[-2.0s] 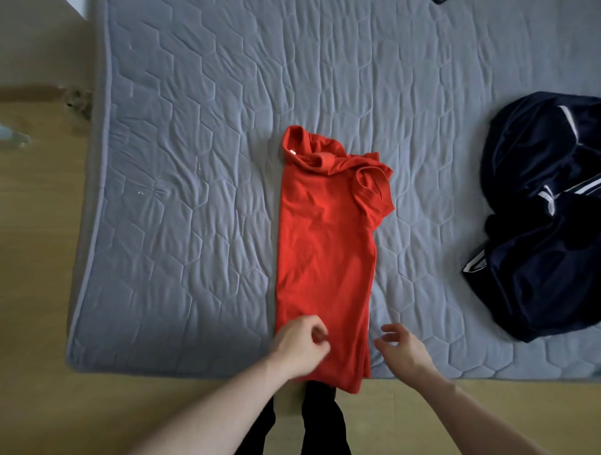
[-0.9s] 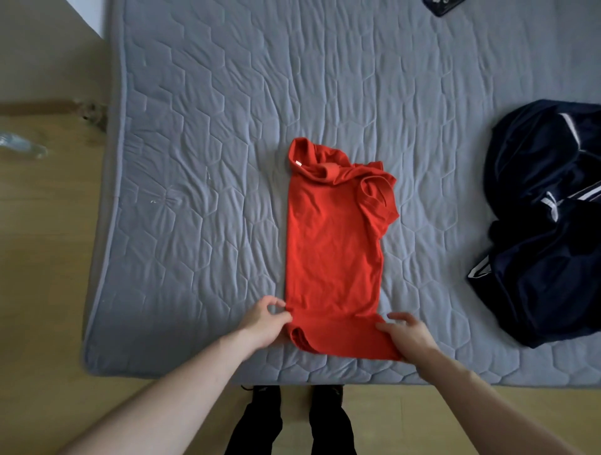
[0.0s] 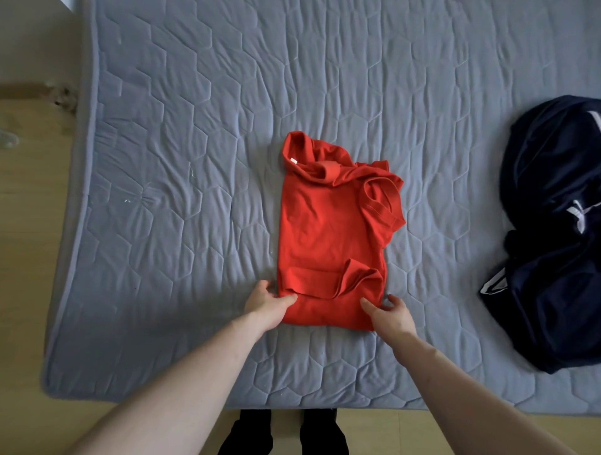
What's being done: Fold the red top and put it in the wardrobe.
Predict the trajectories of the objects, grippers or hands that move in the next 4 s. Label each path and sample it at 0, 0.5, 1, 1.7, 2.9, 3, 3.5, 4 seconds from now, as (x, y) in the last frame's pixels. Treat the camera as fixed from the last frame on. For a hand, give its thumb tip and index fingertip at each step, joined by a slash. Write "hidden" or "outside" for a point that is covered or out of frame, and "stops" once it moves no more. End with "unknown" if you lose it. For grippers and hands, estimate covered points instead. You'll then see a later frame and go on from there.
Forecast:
red top: (335, 236) (334, 236) (335, 237) (329, 316) (332, 276) (328, 279) (318, 296) (283, 388)
left hand: (298, 292)/(273, 282) (284, 241)/(281, 256) (295, 281)/(286, 288) (276, 332)/(273, 326) (313, 237)/(299, 246) (305, 236)/(293, 250) (282, 261)/(286, 268) (207, 362)/(178, 291)
right hand: (360, 298)/(387, 297) (382, 262)/(377, 279) (359, 294)/(364, 295) (379, 343)/(385, 349) (367, 268)/(370, 274) (367, 265)/(368, 271) (351, 274)/(356, 259) (360, 337)/(365, 303)

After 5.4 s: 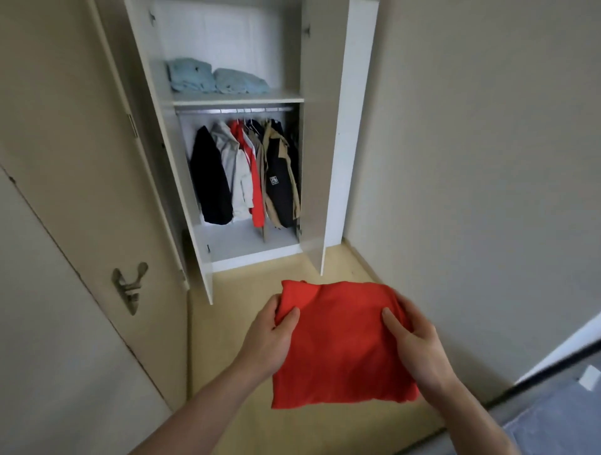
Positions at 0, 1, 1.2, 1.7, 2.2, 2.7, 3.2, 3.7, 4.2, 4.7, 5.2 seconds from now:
red top: (342, 343) (284, 158) (273, 144) (263, 113) (267, 98) (266, 98) (270, 103) (283, 99) (287, 95) (283, 93) (283, 90)
left hand: (296, 304)/(303, 303) (261, 123)/(262, 118) (251, 112)/(253, 108) (243, 87)/(245, 85) (251, 78)/(251, 76) (253, 79)/(254, 79) (258, 83)/(260, 87) (261, 85)/(260, 85) (254, 91)/(251, 86) stops
right hand: (382, 308)/(384, 289) (305, 129)/(307, 118) (291, 117)/(294, 106) (275, 88)/(278, 79) (277, 77)/(279, 70) (274, 79)/(276, 75) (262, 85)/(270, 80) (272, 89)/(282, 86) (278, 88)/(286, 85) (277, 87)/(282, 84) (275, 87)/(282, 81)

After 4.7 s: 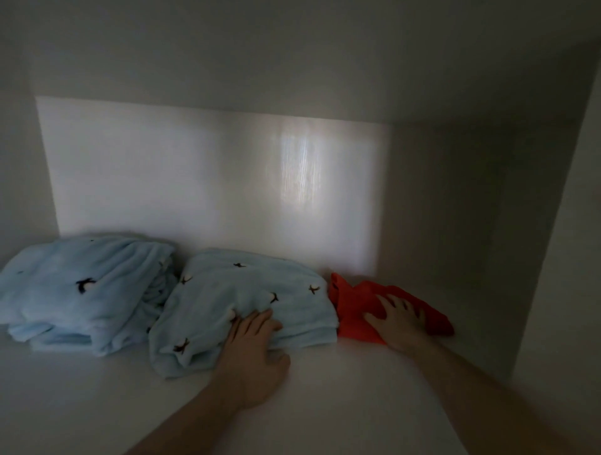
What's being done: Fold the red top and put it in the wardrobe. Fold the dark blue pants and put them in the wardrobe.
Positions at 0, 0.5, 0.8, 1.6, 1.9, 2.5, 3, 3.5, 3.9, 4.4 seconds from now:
red top: (376, 308) (376, 306) (396, 310) (396, 310) (396, 310) hidden hidden hidden hidden hidden
left hand: (286, 353)/(282, 323) (284, 351)/(281, 325) (281, 351)/(280, 328) outside unknown
right hand: (363, 311)/(378, 293) (359, 316)/(381, 291) (347, 358)/(372, 327) unknown

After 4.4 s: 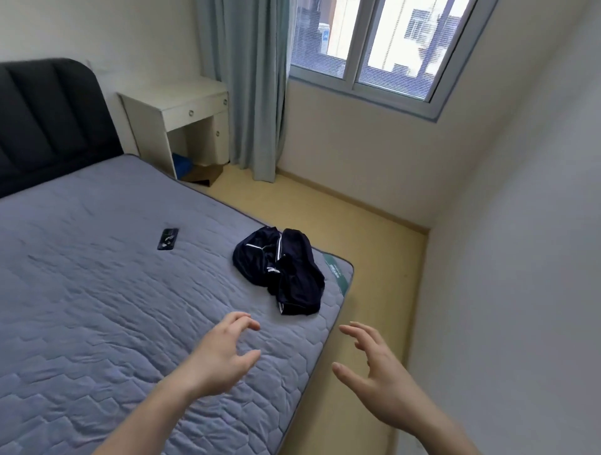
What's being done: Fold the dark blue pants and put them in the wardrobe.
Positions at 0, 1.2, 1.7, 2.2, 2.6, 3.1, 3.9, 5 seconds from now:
dark blue pants with white side stripes: (297, 275) (297, 275) (297, 271) (293, 290) (281, 303) (237, 339) (238, 340) (229, 339)
left hand: (262, 348)/(262, 327) (262, 319)/(256, 316) (262, 345)/(258, 344) (275, 330)/(277, 319) (251, 338)/(253, 332) (175, 397)/(155, 394) (277, 337)/(268, 332) (249, 341)/(255, 329)
right hand: (334, 361)/(340, 325) (304, 301)/(298, 295) (301, 313)/(300, 313) (283, 306)/(281, 306) (282, 314)/(298, 310) (246, 326)/(238, 322) (268, 322)/(271, 322) (263, 332)/(240, 333)

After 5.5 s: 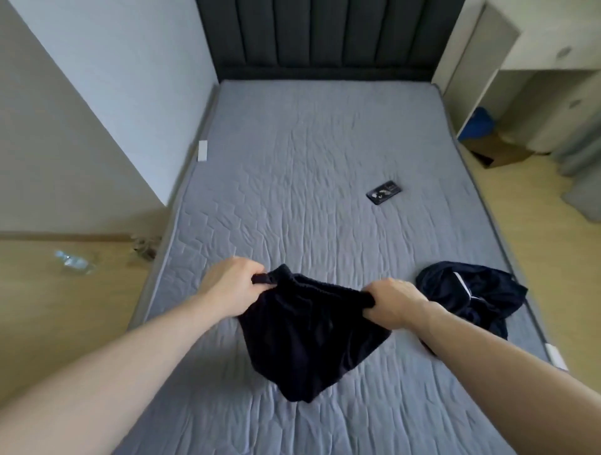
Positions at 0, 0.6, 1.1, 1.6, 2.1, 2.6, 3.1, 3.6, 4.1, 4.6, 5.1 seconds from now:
dark blue pants with white side stripes: (308, 328) outside (305, 247) (310, 357) (308, 355) (315, 347) (323, 348) (319, 349) (317, 339) (315, 343) (317, 345)
left hand: (278, 281)/(252, 289) outside (244, 277)/(249, 271) (248, 450)/(259, 447) (273, 421)/(275, 412) (302, 347)/(305, 329) (320, 329)/(309, 295) stops
right hand: (367, 310)/(368, 309) outside (371, 278)/(359, 263) outside/(343, 444) (353, 399)/(364, 386) (368, 351)/(368, 361) (399, 354)/(408, 350) (376, 260)/(402, 264) (354, 255)/(349, 242) (356, 256)/(353, 244) (352, 327)/(362, 322)

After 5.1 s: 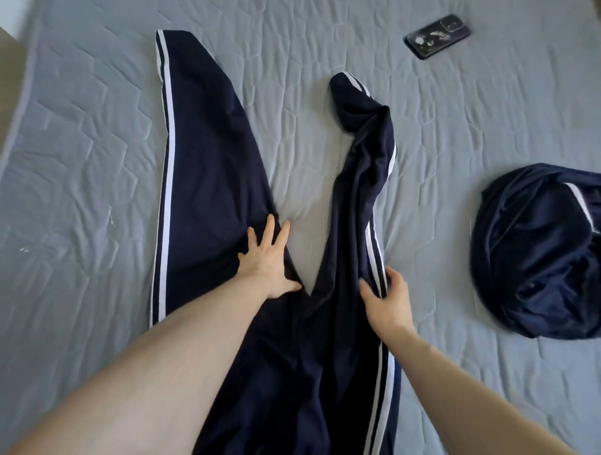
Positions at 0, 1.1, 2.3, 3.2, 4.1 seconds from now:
dark blue pants with white side stripes: (296, 305) (317, 340) (332, 276) (333, 236) (345, 231)
left hand: (301, 285)/(286, 219) outside/(299, 443) (264, 281)/(223, 228) (261, 281)/(225, 223) (257, 277)/(224, 223)
right hand: (362, 279)/(378, 268) outside (318, 215)/(340, 198) (315, 173)/(324, 142) (370, 141)/(399, 133)

